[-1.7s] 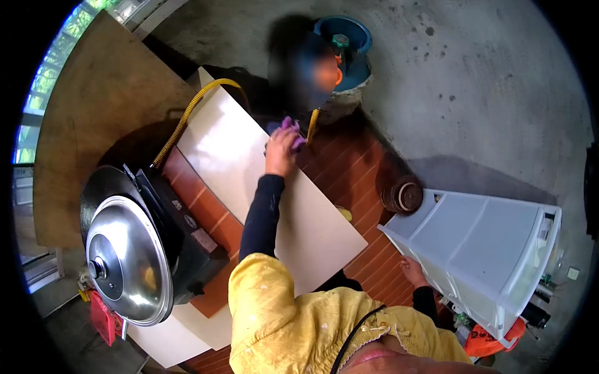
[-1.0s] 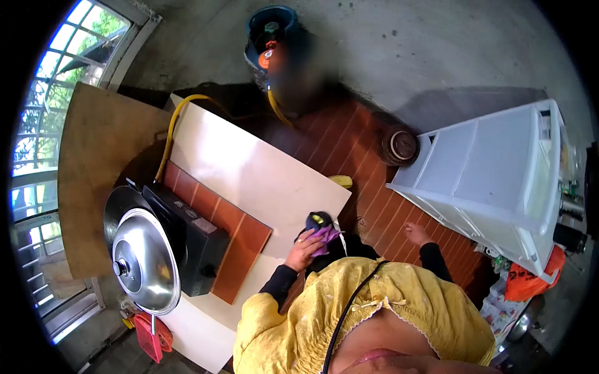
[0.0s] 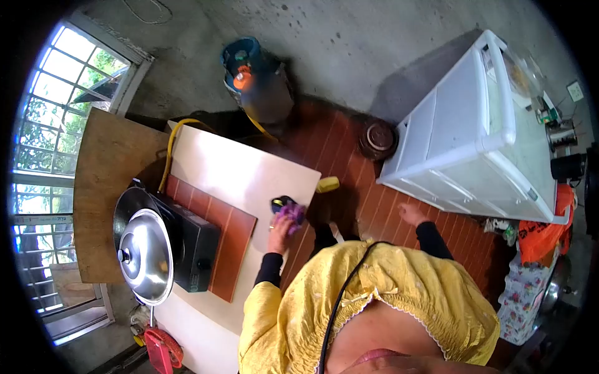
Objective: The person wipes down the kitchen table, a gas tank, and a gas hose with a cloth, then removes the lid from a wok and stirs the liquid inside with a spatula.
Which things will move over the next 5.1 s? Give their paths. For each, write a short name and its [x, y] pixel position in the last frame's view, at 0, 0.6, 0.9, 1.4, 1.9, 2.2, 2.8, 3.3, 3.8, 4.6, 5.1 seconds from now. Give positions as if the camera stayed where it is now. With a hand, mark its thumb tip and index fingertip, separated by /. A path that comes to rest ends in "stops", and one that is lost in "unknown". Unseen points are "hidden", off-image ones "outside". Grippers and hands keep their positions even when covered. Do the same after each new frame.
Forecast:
purple cloth: [292, 217] [262, 203] [238, 208] [406, 185] [543, 152] [524, 128] [523, 116] [515, 168] [525, 155] [392, 182] [321, 134]
dark blue cloth with yellow patch: [283, 205] [252, 205] [262, 212] stops
left hand: [289, 228]/[291, 219] [272, 215]/[265, 204] [238, 212]/[229, 204] [385, 194]/[397, 181] [335, 219]/[341, 208] [339, 222]/[342, 211] [338, 218]/[338, 209] [369, 204]/[369, 196] [365, 206]/[365, 199] [312, 205]/[313, 199] [274, 188]/[277, 184]
right hand: [401, 211]/[399, 208] [411, 221]/[409, 217] [403, 212]/[400, 206] [400, 202]/[403, 175] [540, 155]/[544, 148] [514, 129]/[512, 126] [514, 123]/[514, 122] [512, 180]/[507, 172] [520, 165]/[521, 157] [410, 183]/[402, 175] [324, 119]/[317, 116]

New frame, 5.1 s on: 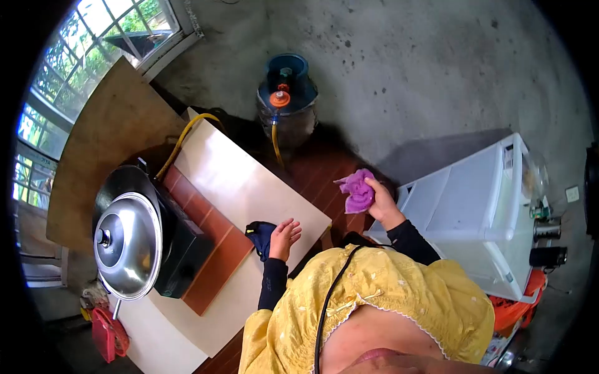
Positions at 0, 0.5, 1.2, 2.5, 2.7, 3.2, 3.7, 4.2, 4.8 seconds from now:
purple cloth: [358, 191] [329, 93] [314, 79] [298, 104] [295, 108] [313, 93] [290, 69] [292, 63] [308, 101]
left hand: [291, 224]/[292, 220] [279, 216]/[277, 212] [289, 188]/[261, 195] [296, 185]/[261, 192] [296, 184]/[261, 192] [296, 184]/[261, 193] [296, 187]/[260, 194] [295, 192]/[259, 198] [294, 200]/[259, 209]
right hand: [366, 179]/[358, 173] [330, 83]/[325, 80] [313, 79]/[311, 73] [287, 116]/[282, 114] [303, 110]/[297, 108] [312, 90]/[312, 85] [293, 72]/[289, 71] [296, 66]/[292, 63] [311, 100]/[309, 95]

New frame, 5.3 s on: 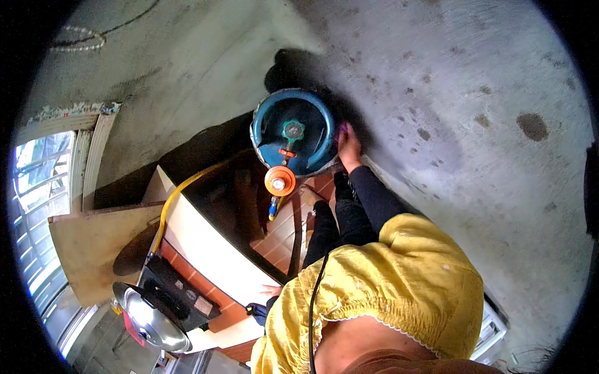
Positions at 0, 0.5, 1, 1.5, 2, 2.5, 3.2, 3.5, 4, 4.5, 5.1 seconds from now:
purple cloth: [342, 130] [313, 185] [303, 203] [236, 173] [256, 144] [268, 106] [287, 93] [255, 131] [266, 152] [252, 175] [251, 159]
right hand: [339, 136]/[342, 125] [320, 175]/[321, 169] [307, 192]/[302, 187] [302, 135]/[299, 113] [309, 115]/[305, 91] stops

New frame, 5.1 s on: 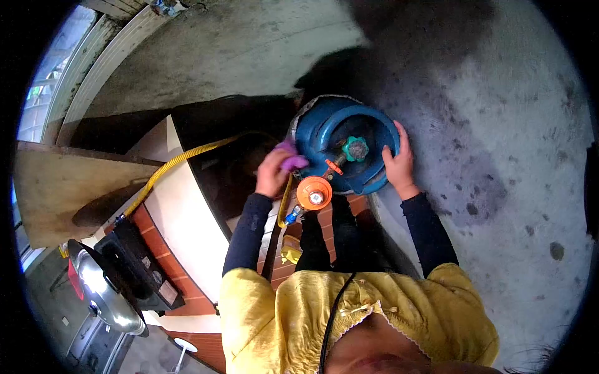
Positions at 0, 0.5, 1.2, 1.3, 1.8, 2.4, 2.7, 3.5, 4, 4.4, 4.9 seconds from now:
purple cloth: [291, 156] [298, 168] [277, 171] [310, 178] [396, 183] [391, 145] [393, 172] [306, 132] [354, 133] [349, 135] hidden
left hand: [290, 170]/[294, 158] [302, 183]/[307, 179] [277, 178]/[274, 167] [305, 184]/[300, 170] [369, 214]/[375, 197] [314, 191]/[312, 179] [329, 149]/[317, 133] [329, 144]/[317, 130] [302, 173]/[294, 161] [261, 242]/[258, 234] [264, 250]/[263, 244]
right hand: [387, 147]/[397, 121] [389, 147]/[398, 123] [391, 146]/[398, 122] [390, 146]/[398, 123] [393, 187]/[404, 162] [396, 156]/[397, 143] [396, 175]/[398, 162] [331, 130]/[325, 122] [360, 137]/[358, 127] [351, 129]/[355, 127] [352, 126]/[355, 125]

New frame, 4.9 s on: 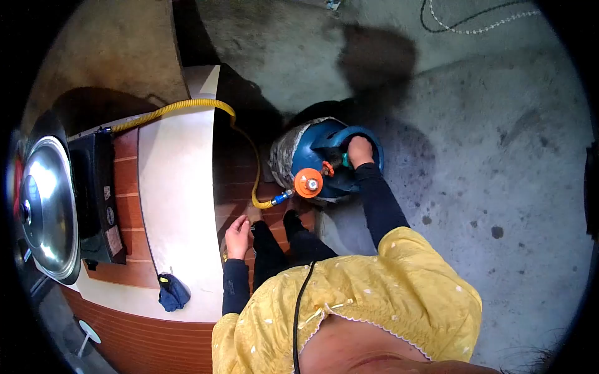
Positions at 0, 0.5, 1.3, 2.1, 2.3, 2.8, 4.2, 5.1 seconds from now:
purple cloth: hidden hidden [351, 144] [349, 159] [348, 163] [347, 174] hidden [334, 181]
left hand: [246, 221]/[244, 216] [244, 224]/[242, 220] [236, 232]/[235, 227] [242, 227]/[240, 221] [243, 224]/[241, 218] [246, 222]/[244, 216] [250, 222]/[249, 217] [257, 226]/[255, 220]
right hand: [354, 141]/[354, 143] [322, 151]/[325, 148] [357, 154]/[357, 153] [355, 168]/[350, 160] [355, 160]/[354, 149] [349, 176]/[352, 172] [337, 182]/[342, 180] [334, 181]/[335, 178]

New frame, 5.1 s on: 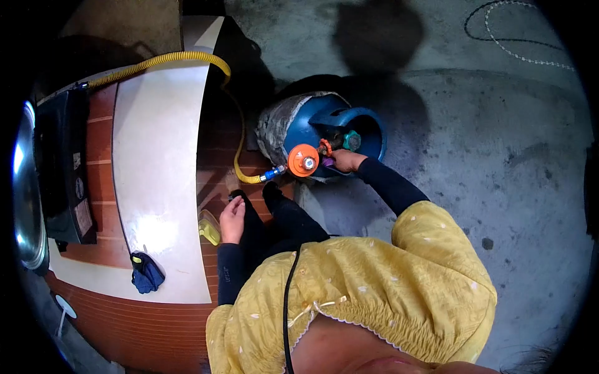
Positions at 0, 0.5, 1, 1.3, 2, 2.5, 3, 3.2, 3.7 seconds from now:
purple cloth: [328, 162] [386, 152] [297, 209] [308, 165] [290, 160] [283, 165] [275, 195] [317, 153] [279, 217]
left hand: [242, 204]/[239, 196] [246, 200]/[244, 192] [243, 202]/[240, 194] [234, 210]/[230, 201] [228, 241]/[224, 231] [240, 245]/[234, 235] [248, 235]/[242, 226] [251, 231]/[245, 222] [264, 217]/[256, 204]
right hand: [330, 163]/[330, 159] [405, 163]/[395, 156] [311, 207]/[306, 196] [311, 173]/[317, 159] [306, 155]/[299, 153] [295, 160]/[293, 157] [293, 186]/[286, 183] [320, 162]/[317, 150] [288, 209]/[285, 203]

